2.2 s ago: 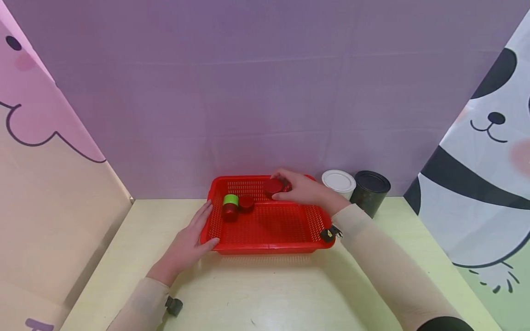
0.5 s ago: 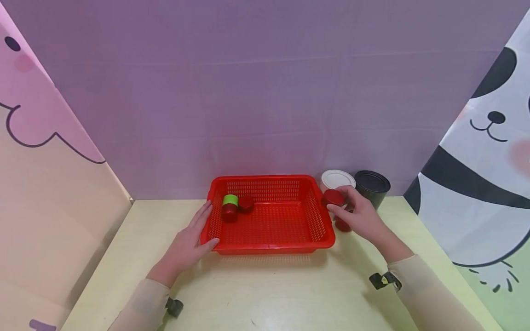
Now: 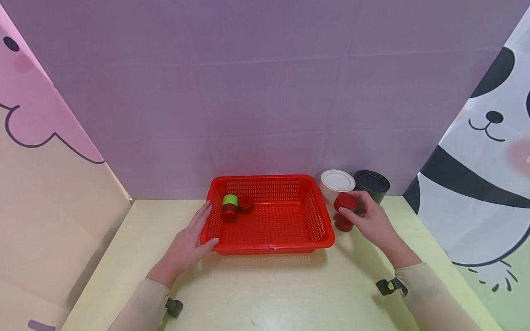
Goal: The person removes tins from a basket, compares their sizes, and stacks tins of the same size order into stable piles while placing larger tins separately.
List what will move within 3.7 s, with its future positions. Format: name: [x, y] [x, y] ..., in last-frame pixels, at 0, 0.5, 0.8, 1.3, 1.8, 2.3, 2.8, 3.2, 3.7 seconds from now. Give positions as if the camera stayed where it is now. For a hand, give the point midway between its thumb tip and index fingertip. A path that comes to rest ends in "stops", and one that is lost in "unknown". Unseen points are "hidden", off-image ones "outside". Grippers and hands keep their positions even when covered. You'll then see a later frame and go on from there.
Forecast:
round red tin: [345, 202] [349, 208] [351, 212] [350, 213] [349, 215] [348, 215] [348, 215] [348, 215] hidden
right hand: [351, 200] [354, 206] [356, 208] [355, 210] [354, 212] [354, 212] [360, 207] [351, 196] [328, 183]

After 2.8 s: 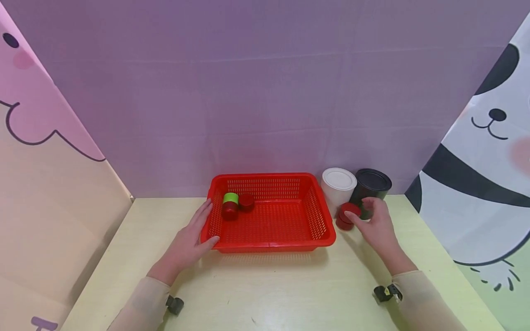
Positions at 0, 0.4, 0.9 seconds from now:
right hand: [361, 205] [352, 195] [329, 182]

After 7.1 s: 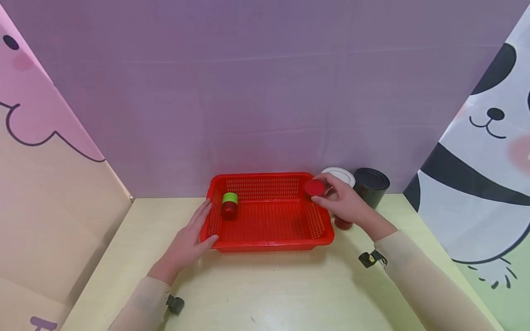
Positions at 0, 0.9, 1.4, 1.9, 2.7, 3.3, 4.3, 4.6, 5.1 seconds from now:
round red tin: [314, 188] [348, 194] [352, 197] [353, 202] stops
right hand: [321, 190] [355, 192] [358, 194] [360, 198] [358, 201] [358, 201] [362, 194] [353, 190] [336, 188]

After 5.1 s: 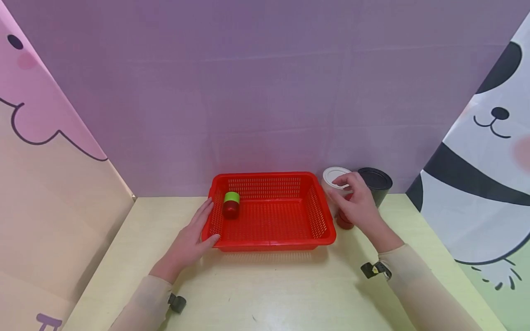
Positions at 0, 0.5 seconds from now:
right hand: [338, 187] [312, 187]

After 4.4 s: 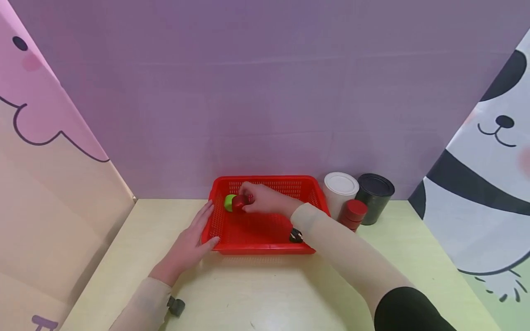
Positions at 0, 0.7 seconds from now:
round red tin: [239, 202] [264, 187]
right hand: [253, 203] [274, 188]

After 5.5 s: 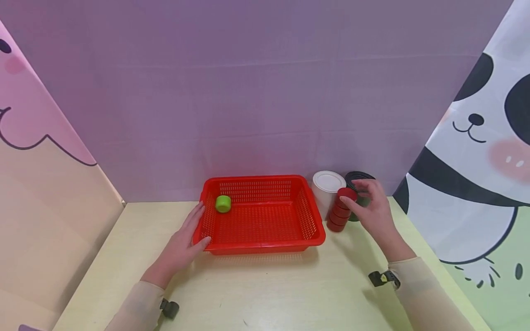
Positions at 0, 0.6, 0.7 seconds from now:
right hand: [353, 190] [311, 186] [299, 185]

